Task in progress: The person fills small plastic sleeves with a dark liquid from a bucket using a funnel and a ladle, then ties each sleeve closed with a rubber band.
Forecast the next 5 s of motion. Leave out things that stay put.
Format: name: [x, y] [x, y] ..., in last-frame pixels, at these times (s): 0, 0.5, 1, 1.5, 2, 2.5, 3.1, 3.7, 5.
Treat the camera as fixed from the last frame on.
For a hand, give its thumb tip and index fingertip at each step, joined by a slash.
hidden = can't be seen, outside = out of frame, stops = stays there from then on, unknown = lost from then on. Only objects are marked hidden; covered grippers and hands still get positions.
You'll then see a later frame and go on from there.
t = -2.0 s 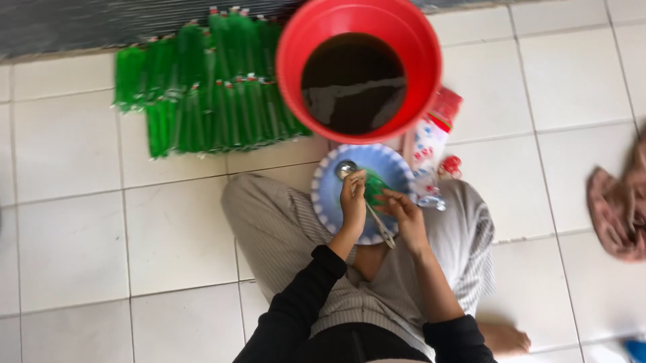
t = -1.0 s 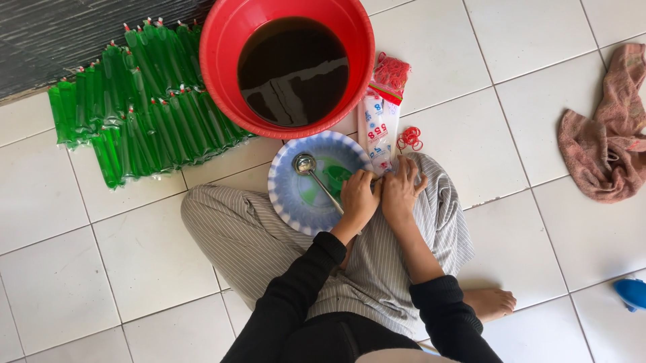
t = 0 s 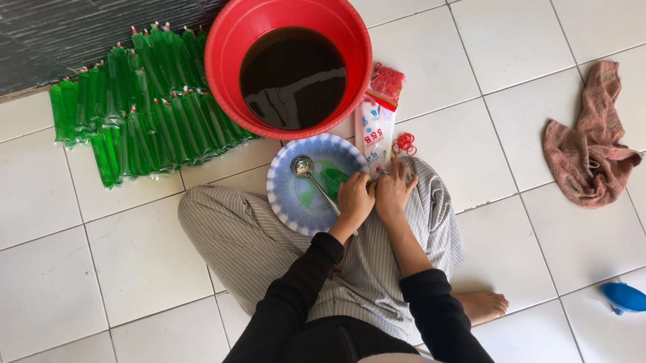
green plastic funnel: [333, 180] [333, 180] [333, 180] [333, 180] [333, 180] [333, 180] [333, 171] [322, 184] [316, 190]
clear plastic sleeve: hidden [366, 183] [343, 209] [280, 208] [279, 208] [301, 210] [291, 209] [296, 209] [289, 213]
left hand: [375, 184]/[371, 184] [365, 183]/[364, 180] [346, 220]/[343, 198] [235, 194]/[242, 198] [221, 212]/[223, 213] [300, 215]/[298, 213] [294, 214]/[294, 207] stops
right hand: [379, 184]/[383, 181] [382, 189]/[383, 190] [352, 204]/[358, 193] [313, 230]/[317, 220] [329, 196]/[335, 204] [317, 193]/[325, 194] [341, 188]/[346, 185] [328, 202]/[335, 202] [324, 208]/[323, 211]

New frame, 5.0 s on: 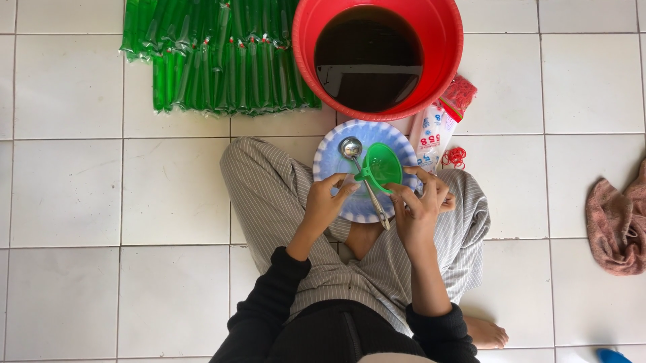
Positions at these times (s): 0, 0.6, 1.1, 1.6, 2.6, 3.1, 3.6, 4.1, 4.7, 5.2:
green plastic funnel: [381, 167] [374, 170] [362, 172] [309, 158] [321, 168] [343, 157] [377, 118] [369, 101] [366, 92] [358, 96]
small metal ladle: [367, 185] [367, 185] [367, 185] [368, 164] [385, 90] [396, 97] [420, 120] [406, 136] [406, 86] [403, 93]
clear plastic sleeve: [350, 182] [353, 187] hidden hidden hidden hidden hidden [362, 141] [358, 127] [343, 142]
left hand: [357, 185]/[355, 180] [363, 188]/[359, 182] [356, 186]/[346, 158] [320, 174]/[284, 147] [328, 184]/[299, 156] [344, 175]/[328, 144] [374, 129]/[362, 99] [372, 115]/[356, 78] [366, 105]/[351, 67] [360, 110]/[343, 78]
right hand: [389, 187]/[388, 188] [385, 187]/[384, 189] [374, 191]/[382, 169] [385, 191]/[390, 188] [406, 101]/[412, 103] [427, 99]/[429, 97] [462, 119]/[463, 119] [430, 157]/[436, 154] [422, 105]/[423, 104] [432, 99]/[431, 101]

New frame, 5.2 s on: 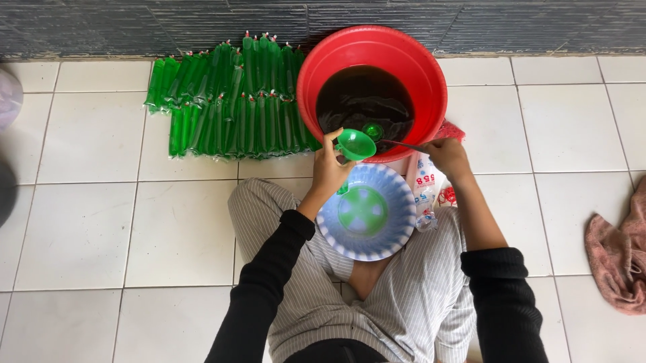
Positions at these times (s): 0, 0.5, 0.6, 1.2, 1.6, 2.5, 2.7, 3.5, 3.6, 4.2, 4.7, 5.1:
green plastic funnel: [355, 145] [367, 146] [369, 146] [376, 142] [367, 136] [346, 133] [352, 137] [362, 142] [354, 136] [350, 144] [355, 147] [372, 145]
small metal ladle: [396, 142] [410, 142] [408, 149] [411, 169] [419, 144] [409, 136] [420, 130] [421, 150] [428, 138] [391, 153] [419, 140] [416, 150]
clear plastic sleeve: [343, 187] [346, 196] [351, 191] [362, 179] [359, 172] [346, 176] [348, 182] [356, 177] [353, 173] [348, 179] [349, 189] [362, 178]
left hand: [357, 158]/[342, 130] [373, 159]/[354, 131] [377, 158]/[355, 129] [375, 156]/[363, 121] [371, 151]/[354, 116] [349, 147]/[326, 122] [355, 152]/[335, 127] [373, 159]/[348, 121] [366, 154]/[336, 118] [361, 160]/[337, 126] [362, 160]/[339, 135] [381, 159]/[361, 128]
right hand: [423, 146]/[423, 148] [452, 148]/[451, 145] [448, 157]/[447, 154] [449, 207]/[446, 195] [441, 179]/[440, 168] [446, 140]/[442, 140] [466, 137]/[459, 135] [453, 203]/[450, 188] [450, 183]/[449, 168] [412, 150]/[411, 153] [461, 143]/[452, 140] [467, 159]/[457, 152]

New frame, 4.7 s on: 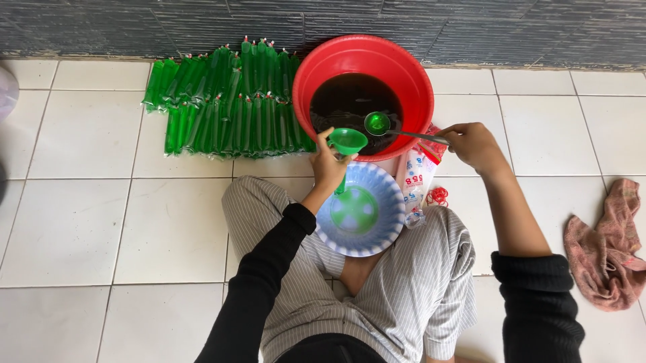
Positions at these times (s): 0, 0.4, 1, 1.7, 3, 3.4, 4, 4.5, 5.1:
green plastic funnel: [347, 142] [364, 139] [364, 134] [363, 133] [351, 133] [351, 147] [363, 192] [399, 187] [368, 202]
small metal ladle: [408, 133] [405, 138] [405, 135] [406, 131] [398, 167] [370, 212] [366, 233] stops
clear plastic sleeve: [341, 183] [354, 170] [356, 167] [355, 167] [347, 164] [331, 168] [343, 188] [354, 204] [366, 183]
left hand: [354, 155]/[333, 130] [372, 153]/[354, 122] [376, 149]/[355, 114] [375, 149]/[354, 114] [355, 143]/[338, 106] [351, 160]/[327, 119] [365, 196]/[342, 153] [365, 190]/[362, 163] [376, 179]/[386, 146]
right hand: [446, 137]/[439, 134] [452, 148]/[443, 143] [456, 146]/[446, 142] [456, 142]/[446, 142] [409, 207]/[412, 195] [383, 246]/[384, 238] [389, 191]/[391, 173] [420, 184]/[420, 182] [370, 183]/[369, 175]

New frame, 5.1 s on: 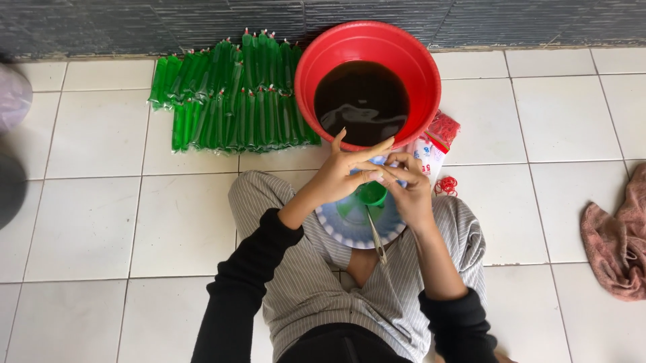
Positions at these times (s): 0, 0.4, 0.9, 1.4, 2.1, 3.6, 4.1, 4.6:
clear plastic sleeve: [371, 175] [365, 183] [383, 178] [399, 187] [406, 187] [475, 150] [404, 162] [430, 190]
red rubber band: hidden hidden hidden hidden [453, 189] [544, 160] [451, 111] [468, 104]
left hand: [381, 171]/[391, 137] [398, 169]/[414, 156] [396, 172]/[391, 167] [411, 185]/[409, 191] [422, 189]/[416, 196] [506, 147]/[469, 150] [472, 146]/[451, 138] [488, 124]/[466, 128]
right hand: [376, 176]/[375, 167] [380, 166]/[379, 165] [388, 166]/[386, 158] [461, 177]/[464, 170] [453, 189]/[458, 188] [593, 208]/[565, 193] [471, 172]/[451, 178] [496, 106]/[467, 117]

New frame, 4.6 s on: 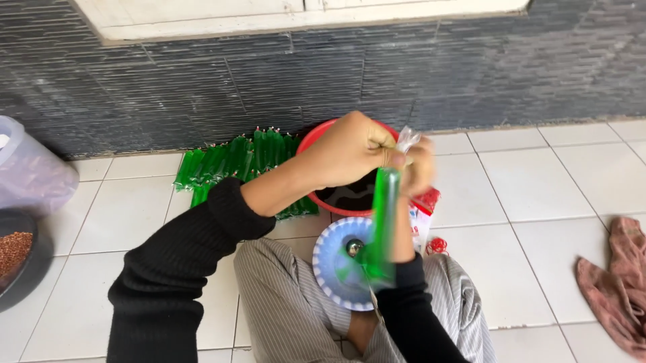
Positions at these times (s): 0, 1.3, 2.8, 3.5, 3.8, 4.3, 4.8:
clear plastic sleeve: [384, 212] [391, 201] [349, 246] [345, 243] [348, 247] [346, 239] [350, 243]
red rubber band: [402, 152] [365, 176] hidden hidden hidden [352, 230] [356, 221]
left hand: [410, 160]/[400, 166] [375, 168]/[371, 173] [339, 234]/[333, 240] [351, 233]/[349, 232] [347, 235]/[347, 235] [356, 233]/[356, 229] [361, 227]/[367, 221]
right hand: [424, 154]/[409, 164] [354, 200]/[364, 181] [365, 244]/[356, 234] [351, 247]/[352, 247] [355, 247]/[355, 243] [356, 235]/[353, 228] [357, 224]/[355, 218]

